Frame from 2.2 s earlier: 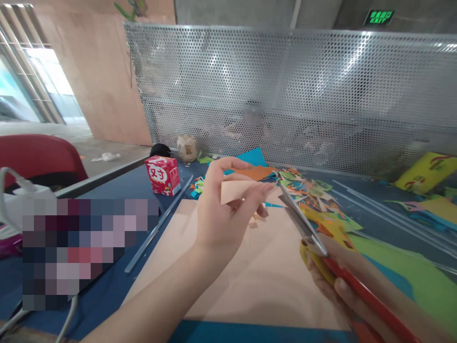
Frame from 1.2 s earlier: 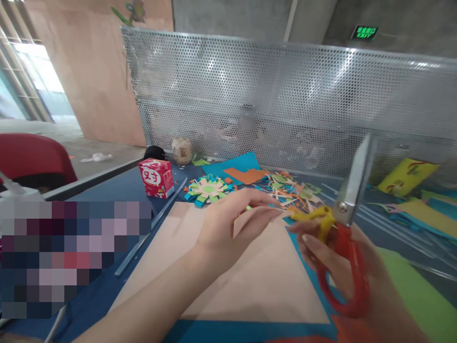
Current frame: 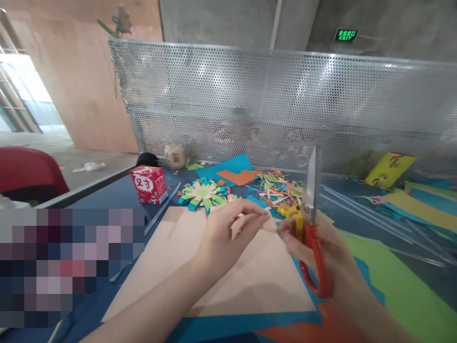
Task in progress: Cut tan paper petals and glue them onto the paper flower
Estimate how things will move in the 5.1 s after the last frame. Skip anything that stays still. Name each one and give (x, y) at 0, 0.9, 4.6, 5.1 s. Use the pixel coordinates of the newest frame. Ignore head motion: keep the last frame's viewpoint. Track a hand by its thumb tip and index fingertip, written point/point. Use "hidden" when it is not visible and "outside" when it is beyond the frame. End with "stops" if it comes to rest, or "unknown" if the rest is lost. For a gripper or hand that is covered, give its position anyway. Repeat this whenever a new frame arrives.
red and yellow scissors: hidden (303, 233) hidden (295, 253)
tan paper strip: (268, 222) (245, 203) (257, 199) (253, 183)
left hand: (264, 218)/(266, 219) (251, 203)/(254, 196) (247, 197)/(248, 196) (245, 194)/(251, 199)

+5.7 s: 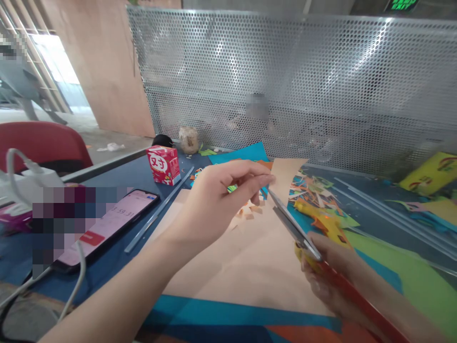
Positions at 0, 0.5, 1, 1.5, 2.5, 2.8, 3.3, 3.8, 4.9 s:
red and yellow scissors: (316, 255) (315, 253) (371, 216) (376, 216) (378, 217) (369, 221) (375, 223) (373, 222) hidden
tan paper strip: (284, 178) (246, 144) (303, 212) (301, 217) (298, 216) (297, 222) (296, 222) (305, 226) (322, 235)
left hand: (268, 178)/(273, 188) (242, 156)/(245, 162) (294, 209)/(292, 210) (302, 222)/(299, 231) (303, 218)/(293, 233) (305, 226)/(294, 239) (304, 227)/(296, 239) (308, 229)/(298, 239) (310, 245)/(307, 218)
right hand: (298, 276)/(311, 275) (307, 278)/(316, 277) (307, 225)/(314, 220) (314, 227)/(322, 222) (319, 224)/(331, 227) (314, 231)/(325, 226) (317, 235)/(326, 228) (314, 235)/(323, 230) unknown

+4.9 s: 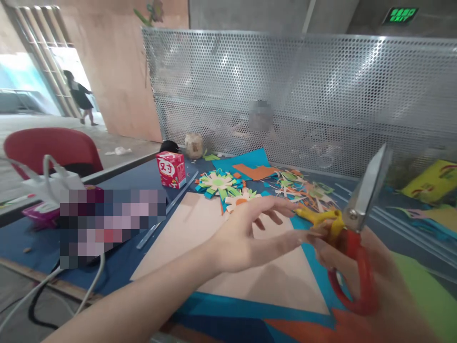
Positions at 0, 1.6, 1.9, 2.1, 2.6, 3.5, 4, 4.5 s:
red and yellow scissors: hidden (347, 225) (347, 224) (328, 225) (283, 248) (284, 260) stops
tan paper strip: (313, 233) (307, 253) (301, 239) (274, 208) (225, 188) (248, 198) (271, 196) (277, 197)
paper flower with orange center: (241, 200) (241, 200) (241, 200) (241, 200) (241, 200) (241, 200) (241, 202) (247, 192)
left hand: (302, 242)/(301, 219) (301, 245)/(312, 248) (297, 239)/(300, 240) (272, 213)/(271, 211) (229, 194)/(234, 192) (252, 205)/(251, 199) (238, 206)/(229, 201) (240, 192)/(230, 175)

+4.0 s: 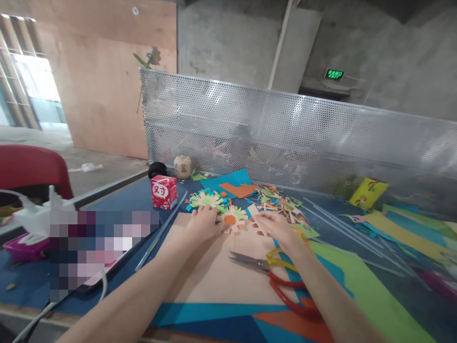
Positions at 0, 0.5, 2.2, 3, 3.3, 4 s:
paper flower with orange center: (230, 219) (235, 210) (240, 229) (236, 227) stops
yellow hot glue gun: (300, 235) (300, 235) (287, 226) (267, 206) stops
left hand: (227, 223)/(219, 219) (230, 210)/(221, 196) (242, 218)/(241, 222) (238, 216)/(237, 224) stops
right hand: (255, 216)/(254, 222) (259, 213)/(258, 217) (282, 232)/(286, 231) (266, 217)/(278, 212) (267, 219)/(275, 214) (267, 220)/(274, 216)

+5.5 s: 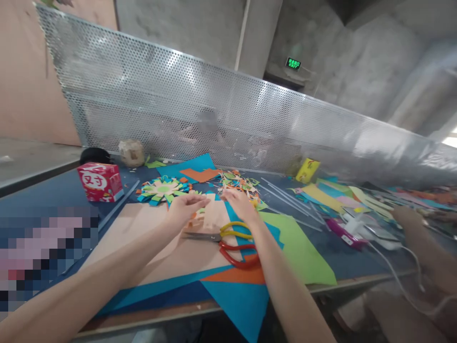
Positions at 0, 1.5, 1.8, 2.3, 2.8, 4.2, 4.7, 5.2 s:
tan paper strip: hidden (214, 203) (213, 217) (214, 211) (222, 192) (203, 219) (205, 218) (205, 214)
paper flower with orange center: (207, 215) (190, 214) (193, 217) (200, 192) (195, 187) (199, 185) stops
left hand: (212, 199)/(208, 200) (189, 208)/(177, 208) (186, 213)/(183, 203) (193, 191)/(191, 189) (192, 190)/(189, 191) (194, 188)/(188, 188) (196, 188)/(190, 188) (201, 193)/(197, 188)
right hand: (224, 192)/(224, 199) (215, 205)/(217, 208) (208, 209)/(209, 211) (211, 202)/(213, 201) (218, 194)/(218, 197) (202, 208)/(201, 203) (202, 204)/(199, 203) (203, 202)/(200, 206)

